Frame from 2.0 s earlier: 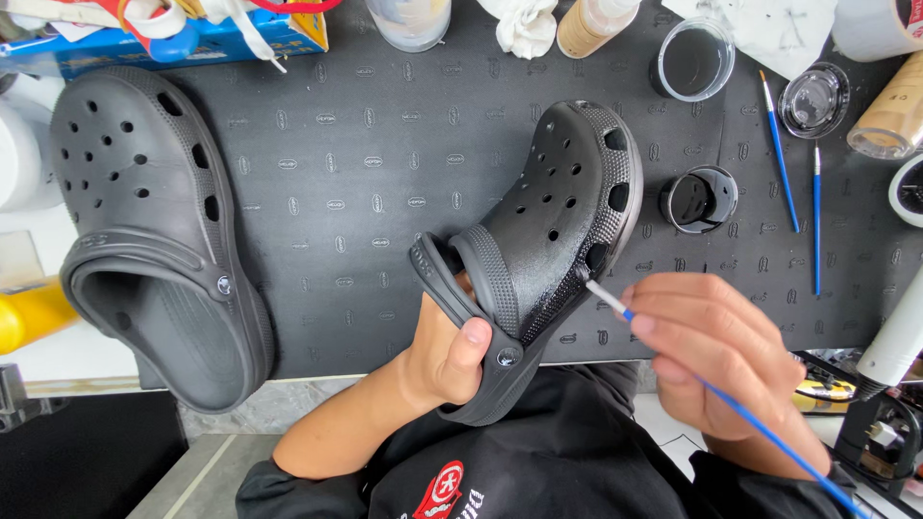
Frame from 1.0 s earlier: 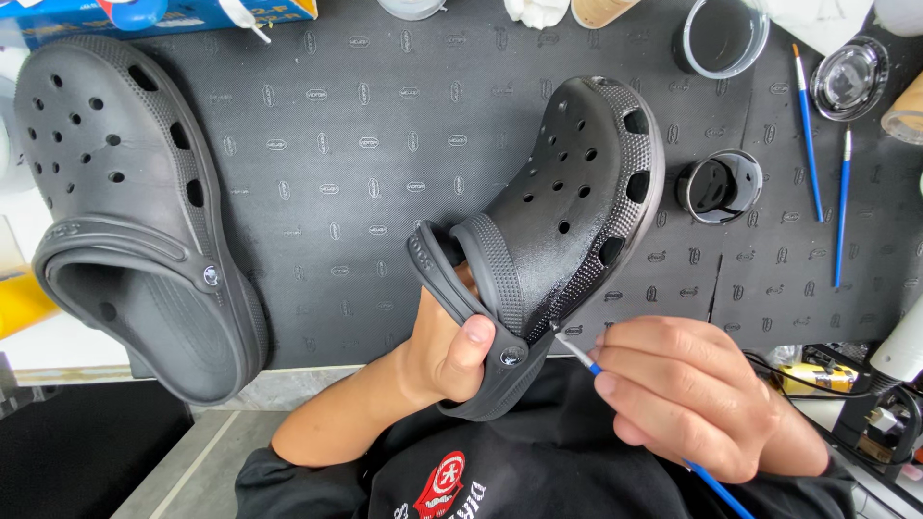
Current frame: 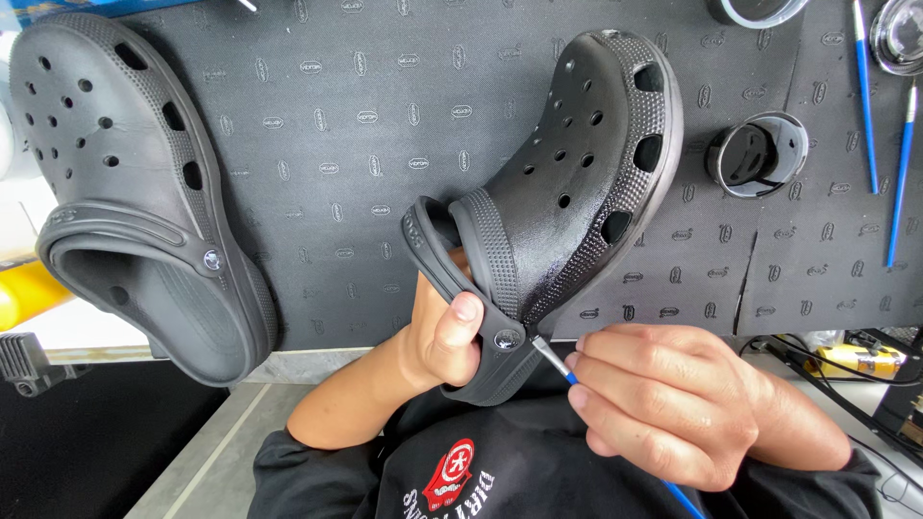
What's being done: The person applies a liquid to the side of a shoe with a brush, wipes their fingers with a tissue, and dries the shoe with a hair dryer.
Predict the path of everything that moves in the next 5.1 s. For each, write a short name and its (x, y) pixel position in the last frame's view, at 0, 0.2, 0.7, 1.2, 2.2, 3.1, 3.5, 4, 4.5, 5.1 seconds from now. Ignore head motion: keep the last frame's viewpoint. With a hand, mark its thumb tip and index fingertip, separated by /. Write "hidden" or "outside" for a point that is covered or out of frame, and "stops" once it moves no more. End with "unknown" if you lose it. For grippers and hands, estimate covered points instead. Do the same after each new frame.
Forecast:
black Crocs clog: (552, 213) (550, 210) (550, 209) (549, 210) (547, 221) (565, 256) (556, 248) (546, 245) stops
blue-handled flat paintbrush: (637, 450) (653, 452) (666, 445) (675, 425) (730, 421) (820, 356) (704, 413) (673, 402) (692, 380) (653, 413)
left hand: (474, 296)/(503, 294) (469, 294)/(506, 284) (467, 285)/(516, 267) (465, 289)/(520, 249) (470, 295)/(527, 251) (526, 314)/(550, 281) (486, 309)/(501, 310) (481, 299)/(478, 305) stops
right hand: (577, 426)/(592, 386) (597, 439)/(611, 391) (607, 436)/(612, 383) (622, 388)/(637, 353) (657, 352)/(682, 336) (731, 349)/(740, 308) (598, 402)/(604, 356) (592, 372)/(596, 331) (613, 355)/(616, 321) (561, 375)/(582, 340)

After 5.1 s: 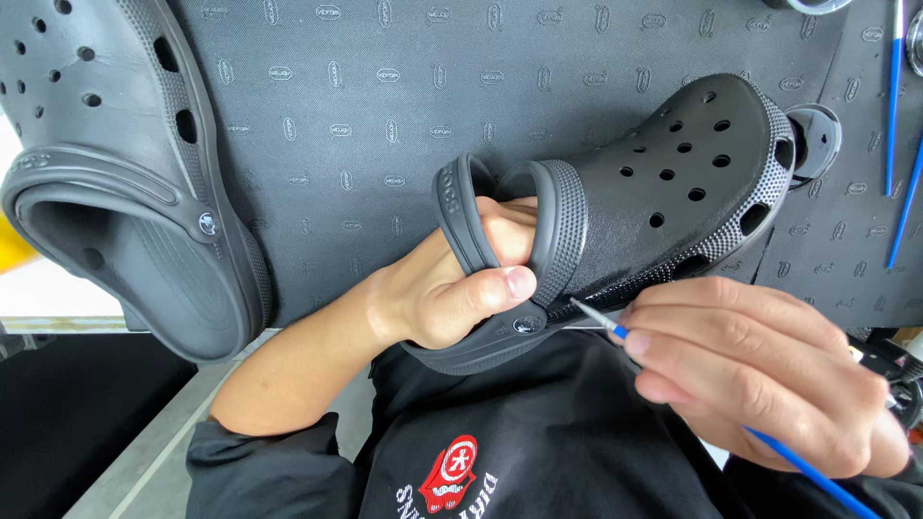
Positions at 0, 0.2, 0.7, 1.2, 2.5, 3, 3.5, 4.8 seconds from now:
black Crocs clog: (606, 228) (605, 227) (610, 227) (612, 228) (612, 225) (593, 220) (561, 204) (696, 403)
blue-handled flat paintbrush: (728, 415) (733, 439) (743, 410) (739, 425) (802, 413) outside outside outside
white tissue: outside outside outside outside outside outside outside (695, 280)
left hand: (529, 285)/(515, 289) (523, 286)/(513, 290) (523, 286)/(515, 289) (529, 287)/(523, 290) (541, 267)/(522, 274) (517, 229)/(545, 254) (479, 254)/(540, 202) outside/(811, 371)
right hand: (614, 370)/(650, 334) (624, 402)/(654, 363) (629, 356)/(656, 315) (632, 384)/(661, 346) (684, 328)/(715, 312) outside outside outside

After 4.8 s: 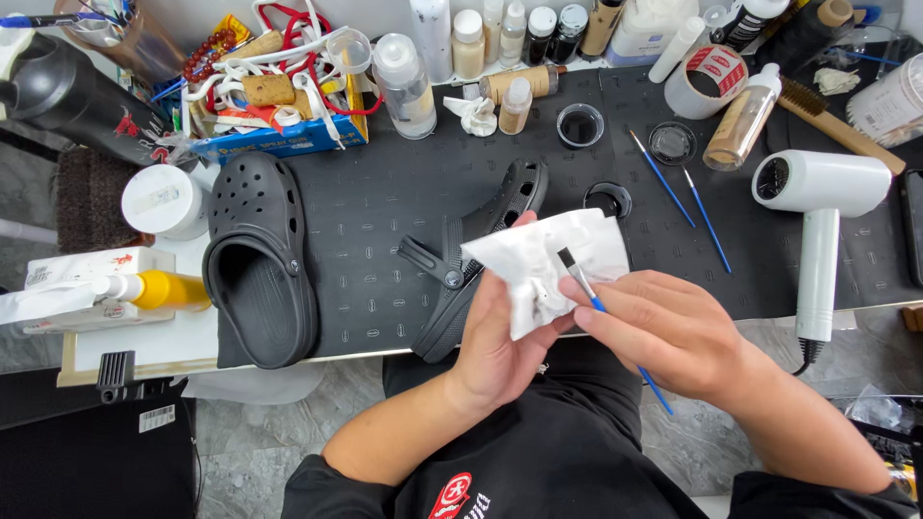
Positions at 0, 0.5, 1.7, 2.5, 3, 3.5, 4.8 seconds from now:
blue-handled flat paintbrush: (613, 329) (694, 241) (713, 254) (670, 232) (649, 299) (674, 262) (654, 336)
white tissue: (548, 264) (539, 258) (510, 289) (572, 290) (549, 294) (538, 285) (543, 310)
left hand: (513, 285)/(539, 231) (524, 268)/(522, 238) (511, 275)/(521, 260) (564, 289)/(571, 255) (545, 288)/(553, 273) (540, 277)/(540, 271) (559, 303)/(551, 292)
right hand: (595, 330)/(588, 306) (773, 264)/(678, 219) (766, 307)/(705, 211) (761, 279)/(667, 219) (667, 410)/(654, 277) (733, 348)/(675, 228) (607, 432)/(659, 325)

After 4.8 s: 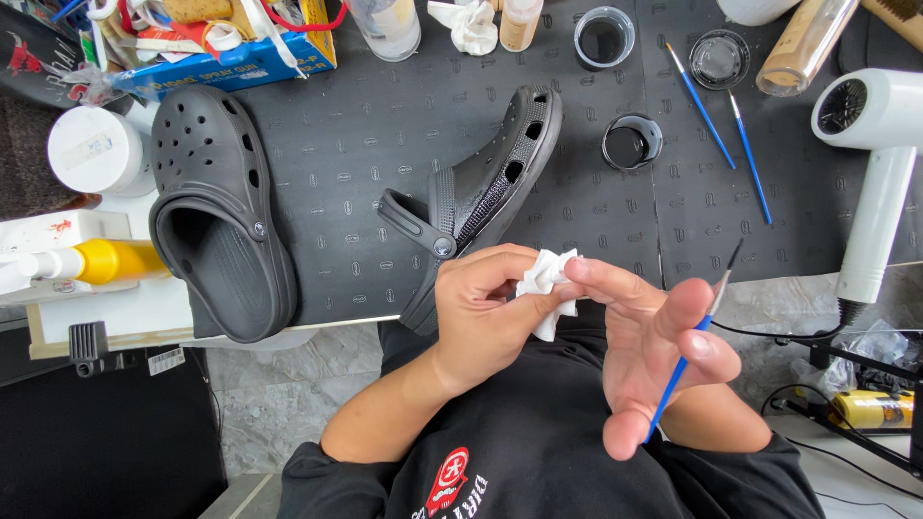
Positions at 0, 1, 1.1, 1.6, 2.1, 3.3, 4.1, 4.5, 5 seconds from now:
blue-handled flat paintbrush: (689, 346) (674, 278) (679, 265) (671, 197) (579, 257) (522, 309) (516, 317) (516, 311) (567, 245)
white tissue: (548, 285) (395, 197) (374, 141) (443, 108) stops
left hand: (569, 286)/(560, 272) (389, 173)/(412, 202) (358, 121)/(388, 149) (403, 125)/(377, 80) (432, 244)/(461, 247) (424, 252)/(472, 221) (420, 255)/(473, 225) (416, 251)/(469, 217) (417, 250)/(469, 215)
right hand: (618, 449)/(702, 339) (679, 301)/(647, 255) (686, 277)/(666, 238) (622, 203)/(612, 206) (539, 242)/(549, 228) (506, 308)/(520, 285) (497, 322)/(511, 303) (500, 312)/(515, 291) (541, 236)/(558, 227)

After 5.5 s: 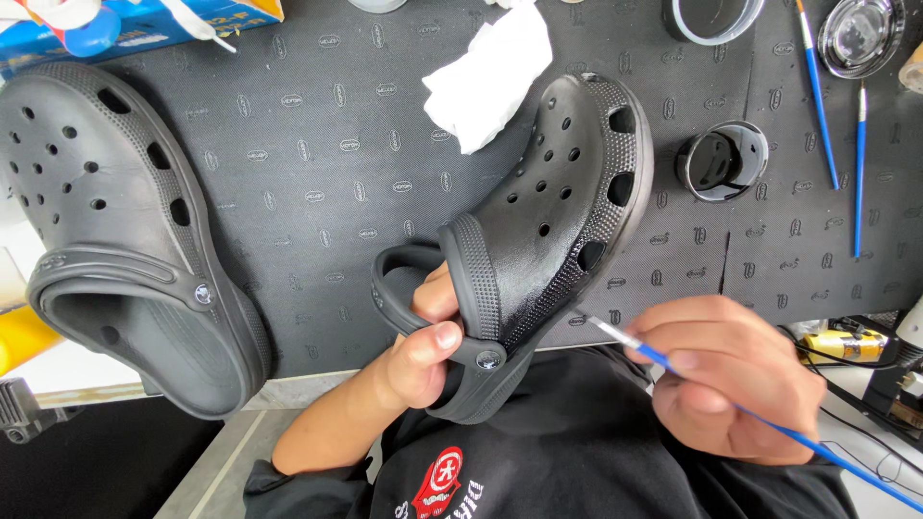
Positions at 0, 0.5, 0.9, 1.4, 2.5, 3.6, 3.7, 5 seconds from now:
black Crocs clog: (525, 245) (531, 250) (532, 244) (535, 242) (546, 249) (540, 254) (537, 254) (530, 235)
blue-handled flat paintbrush: (736, 407) (723, 409) (721, 426) (764, 330) (777, 337) (817, 252) (803, 300) (661, 409)
left hand: (451, 332)/(517, 291) (461, 354)/(526, 302) (473, 359)/(538, 297) (493, 357)/(534, 287) (497, 366)/(540, 267) (489, 366)/(536, 278) (485, 364)/(538, 279) (458, 333)/(505, 259)
right hand: (697, 379)/(698, 346) (695, 396)/(707, 358) (669, 395)/(689, 368) (725, 304)/(706, 286) (713, 311)/(705, 294) (812, 243)/(775, 219) (798, 282)/(776, 244) (618, 378)/(655, 358)

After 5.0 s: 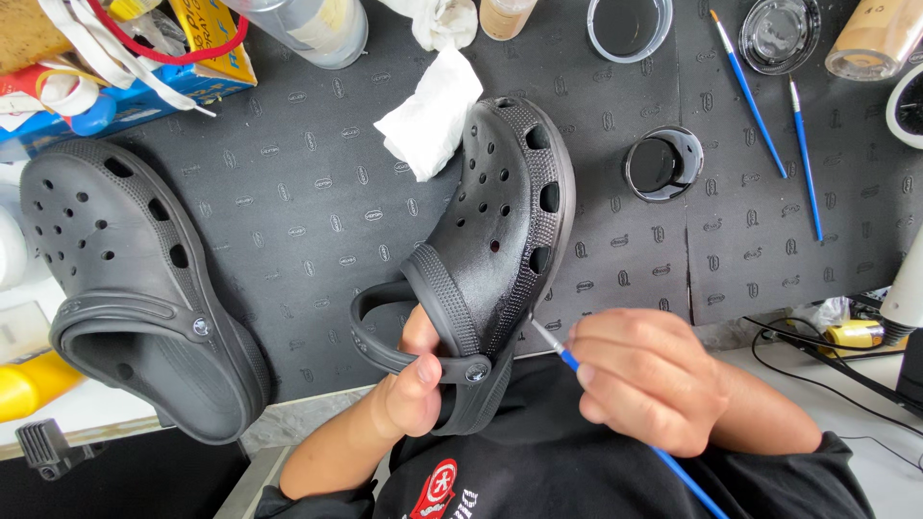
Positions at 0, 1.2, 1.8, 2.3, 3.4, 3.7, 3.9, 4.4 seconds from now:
black Crocs clog: (479, 264) (470, 264) (470, 264) (465, 266) (451, 267) (455, 267) (449, 267) (449, 295)
blue-handled flat paintbrush: (627, 418) (613, 434) (625, 437) (775, 380) (747, 131) stops
white hair dryer: (914, 187) (914, 187) (914, 187) (914, 187) (914, 187) outside outside (769, 489)
left hand: (431, 358)/(478, 285) (417, 354)/(473, 271) (413, 350)/(472, 274) (404, 338)/(462, 260) (391, 316)/(450, 251) (405, 308)/(453, 238) (408, 327)/(453, 249) (418, 350)/(456, 255)
right hand: (572, 389)/(598, 368) (564, 417)/(591, 392) (565, 413)/(593, 390) (716, 357)/(702, 331) (921, 207)/outside outside outside (829, 336)/(891, 337)

